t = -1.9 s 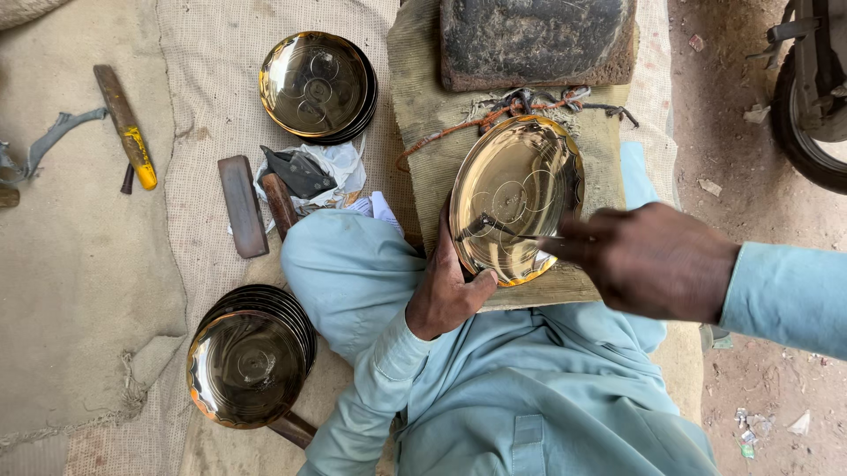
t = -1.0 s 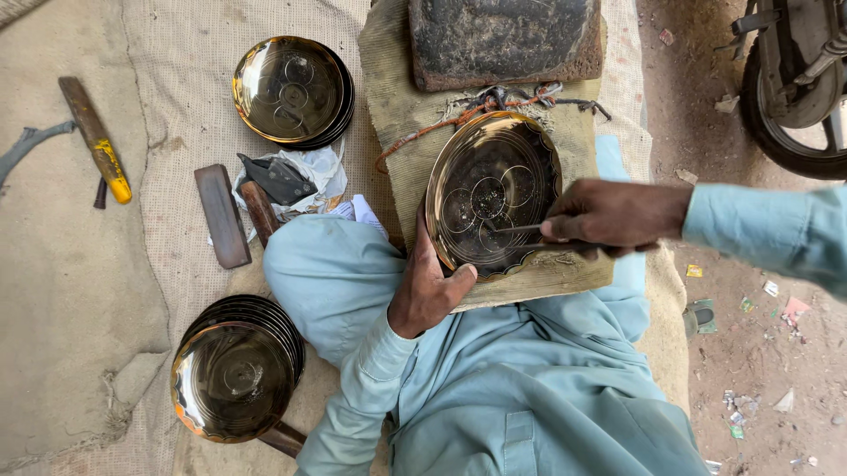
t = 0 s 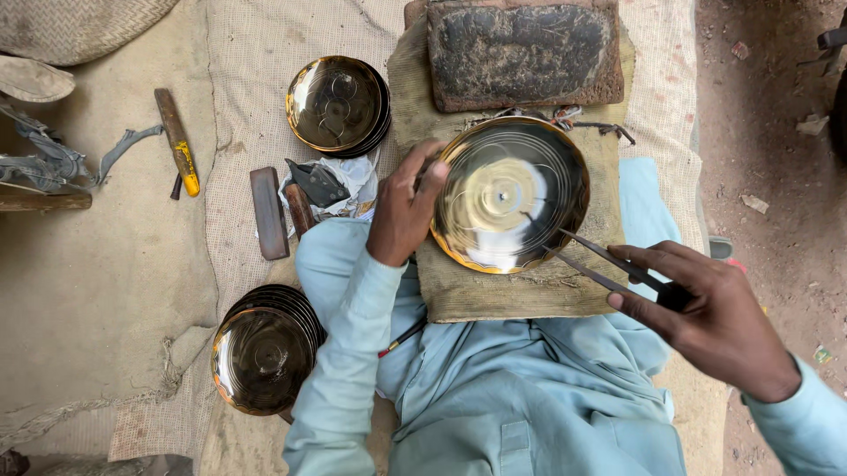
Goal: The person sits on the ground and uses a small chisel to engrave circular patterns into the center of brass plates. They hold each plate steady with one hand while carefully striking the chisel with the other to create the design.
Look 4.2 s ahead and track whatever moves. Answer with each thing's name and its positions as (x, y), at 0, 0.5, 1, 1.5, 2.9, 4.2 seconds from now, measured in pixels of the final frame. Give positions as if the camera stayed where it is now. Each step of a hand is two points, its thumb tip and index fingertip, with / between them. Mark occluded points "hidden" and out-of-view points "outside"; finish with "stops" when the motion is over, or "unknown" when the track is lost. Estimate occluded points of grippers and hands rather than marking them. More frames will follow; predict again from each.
shiny brass plate: (507, 196) (528, 199) (526, 202) (519, 202) (514, 203) (503, 205)
two-pronged metal engraving divider: (619, 271) (579, 291) (578, 290) (553, 248) (567, 253) (513, 233)
left hand: (450, 167)/(446, 142) (480, 222)/(470, 143) (480, 226)/(471, 147) (479, 226)/(472, 145) (479, 227)/(472, 146) (467, 229)/(471, 149)
right hand: (610, 301)/(609, 254) (584, 315)/(585, 278) (582, 316)/(575, 272) (585, 257)/(592, 254) (576, 275)/(570, 240) (550, 262)/(556, 247)

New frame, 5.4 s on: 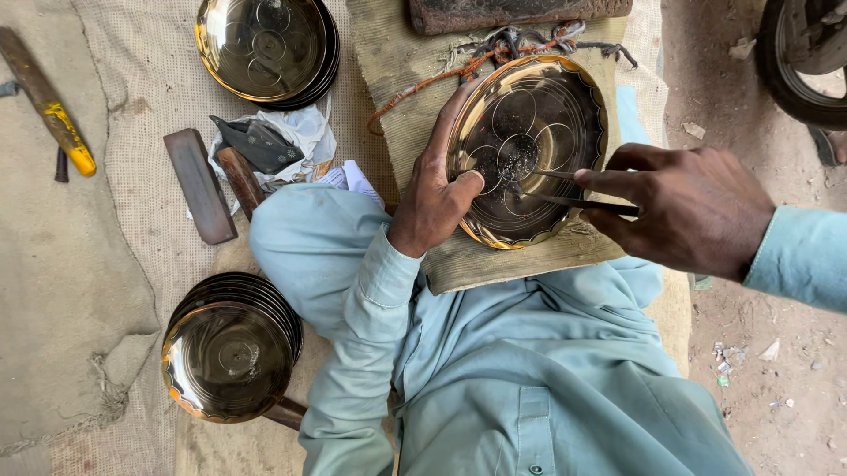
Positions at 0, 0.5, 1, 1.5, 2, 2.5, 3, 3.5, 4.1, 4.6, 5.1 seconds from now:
shiny brass plate: (527, 151) (521, 152) (511, 132) (262, 58) (272, 36) stops
shiny brass plate: (228, 362) (228, 362) (228, 362) (228, 362) (269, 364) (218, 433) (609, 133) (595, 142) (575, 150) (562, 156) (543, 158)
two-pronged metal engraving divider: (582, 193) (568, 214) (610, 217) (652, 220) (627, 238) (630, 220) (661, 250) (604, 254) (600, 251) (555, 216) (602, 217)
left hand: (472, 180)/(471, 82) (469, 183)/(466, 82) (474, 159)/(459, 96) (223, 73)/(202, 69) (218, 347)/(168, 357) (121, 445)/(72, 454) (460, 188)/(446, 154) (489, 193)/(466, 154) (493, 196)/(471, 159) (491, 194)/(468, 148) (491, 193)/(469, 145)
right hand: (588, 222)/(581, 183) (573, 204)/(602, 234) (535, 206)/(552, 198) (636, 239)/(646, 211) (626, 259)/(628, 243) (648, 242)/(632, 220) (648, 280)/(659, 227) (602, 281)/(605, 233) (608, 282)/(600, 232) (619, 222)/(572, 197) (605, 245)/(599, 197)

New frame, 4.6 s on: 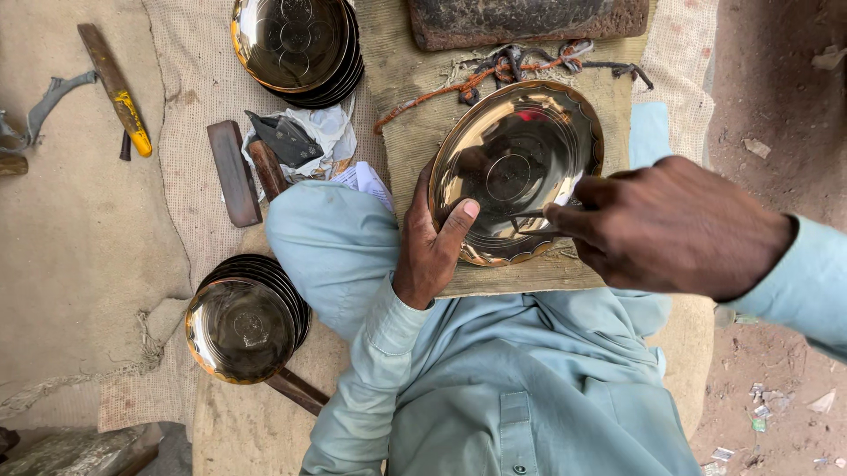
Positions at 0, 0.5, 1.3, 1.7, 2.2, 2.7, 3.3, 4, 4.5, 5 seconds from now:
two-pronged metal engraving divider: (543, 226) (584, 232) (585, 228) (587, 227) (528, 214) (530, 206) (562, 209) (563, 232) (543, 182) (643, 206)
left hand: (472, 200)/(457, 152) (474, 199)/(458, 150) (479, 200)/(461, 150) (478, 198)/(460, 148) (480, 198)/(463, 143) (482, 199)/(470, 141) (480, 200)/(466, 141) (482, 206)/(466, 152) (479, 208)/(461, 149) (436, 137)/(399, 81)
right hand: (605, 238)/(562, 208) (583, 260)/(584, 211) (585, 258)/(587, 206) (583, 258)/(584, 205) (607, 247)/(553, 211) (580, 239)/(535, 206) (605, 226)/(568, 209) (563, 224)/(605, 262) (593, 203)/(590, 184) (643, 239)/(646, 207)

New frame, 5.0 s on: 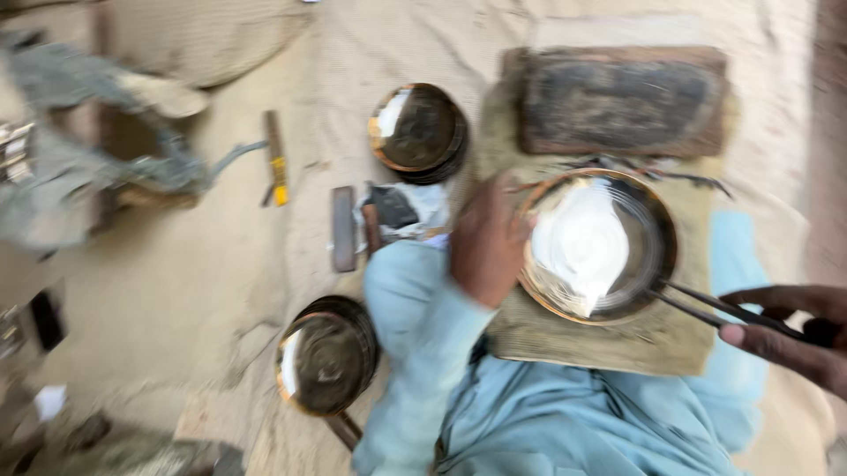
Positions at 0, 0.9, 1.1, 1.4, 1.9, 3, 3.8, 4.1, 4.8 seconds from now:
shiny brass plate: (596, 246) (621, 265) (608, 259) stops
two-pronged metal engraving divider: (721, 311) (672, 347) (668, 356) (656, 352) (657, 349) (634, 313) (629, 313) (629, 313) (644, 323)
left hand: (534, 218)/(513, 174) (579, 260)/(574, 212) (569, 234)/(573, 206) (564, 218)/(577, 203) (564, 218)/(579, 211) (562, 223)/(570, 199) stops
right hand: (720, 341)/(726, 314) (678, 381)/(682, 334) (666, 386)/(674, 344) (656, 382)/(662, 338) (658, 377)/(657, 330) (670, 348)/(647, 302) (658, 349)/(643, 303) (657, 348)/(639, 300) (650, 348)/(652, 310)

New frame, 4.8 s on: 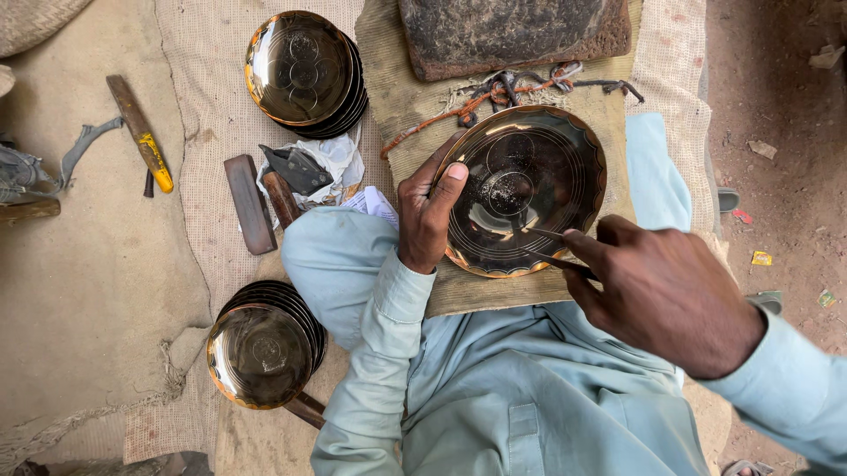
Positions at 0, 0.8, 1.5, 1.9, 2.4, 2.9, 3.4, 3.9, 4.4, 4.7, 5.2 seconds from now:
shiny brass plate: (519, 192) (522, 190) (517, 187) (507, 182) (502, 177) (503, 176) (502, 175) (503, 176) (515, 203) (497, 158) (503, 177)
two-pronged metal engraving divider: (560, 254) (568, 242) (544, 237) (515, 220) (508, 227) (543, 213) (540, 232) (476, 197) (618, 250) (628, 249) (562, 265)
left hand: (459, 166)/(465, 133) (462, 166)/(470, 132) (457, 165)/(471, 128) (456, 173)/(477, 128) (454, 174)/(476, 133) (452, 170)/(477, 129) (452, 169)/(475, 134) (432, 161)/(459, 131) (437, 169)/(459, 157) (478, 245)/(480, 187) (472, 239)/(473, 213)
right hand: (568, 279)/(566, 238) (570, 271)/(575, 222) (594, 285)/(546, 241) (535, 240)/(527, 220) (557, 296)/(543, 255) (581, 237)/(554, 205) (547, 232)/(589, 271) (513, 244)/(524, 238) (606, 277)/(615, 233) (624, 280)/(632, 229) (565, 294)/(568, 248)

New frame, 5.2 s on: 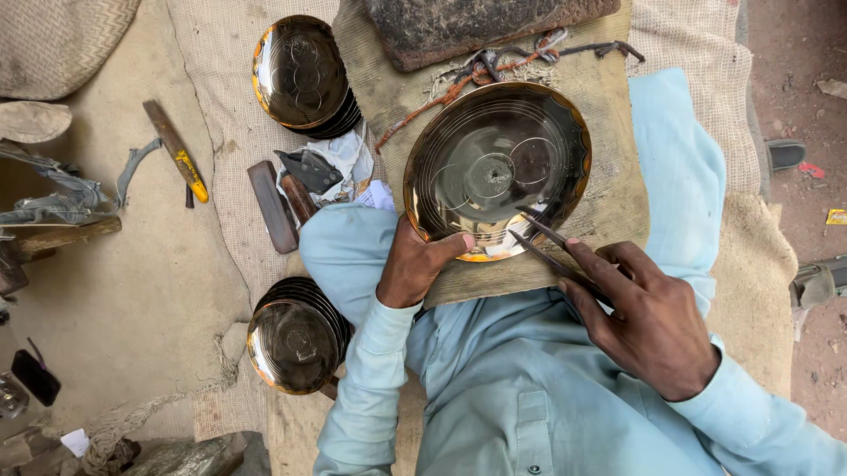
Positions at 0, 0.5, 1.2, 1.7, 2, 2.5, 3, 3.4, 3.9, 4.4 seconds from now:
two-pronged metal engraving divider: (562, 260) (558, 263) (550, 257) (550, 257) (535, 235) (549, 230) (554, 226) (553, 229) (520, 214) (487, 202)
right hand: (567, 291)/(569, 242) (565, 293)/(562, 244) (560, 290)/(554, 239) (558, 290)/(554, 242) (564, 264)/(548, 218) (554, 254)/(560, 213) (563, 256)/(562, 206) (562, 258)/(561, 209) (589, 248)/(536, 198) (521, 220)/(529, 205)

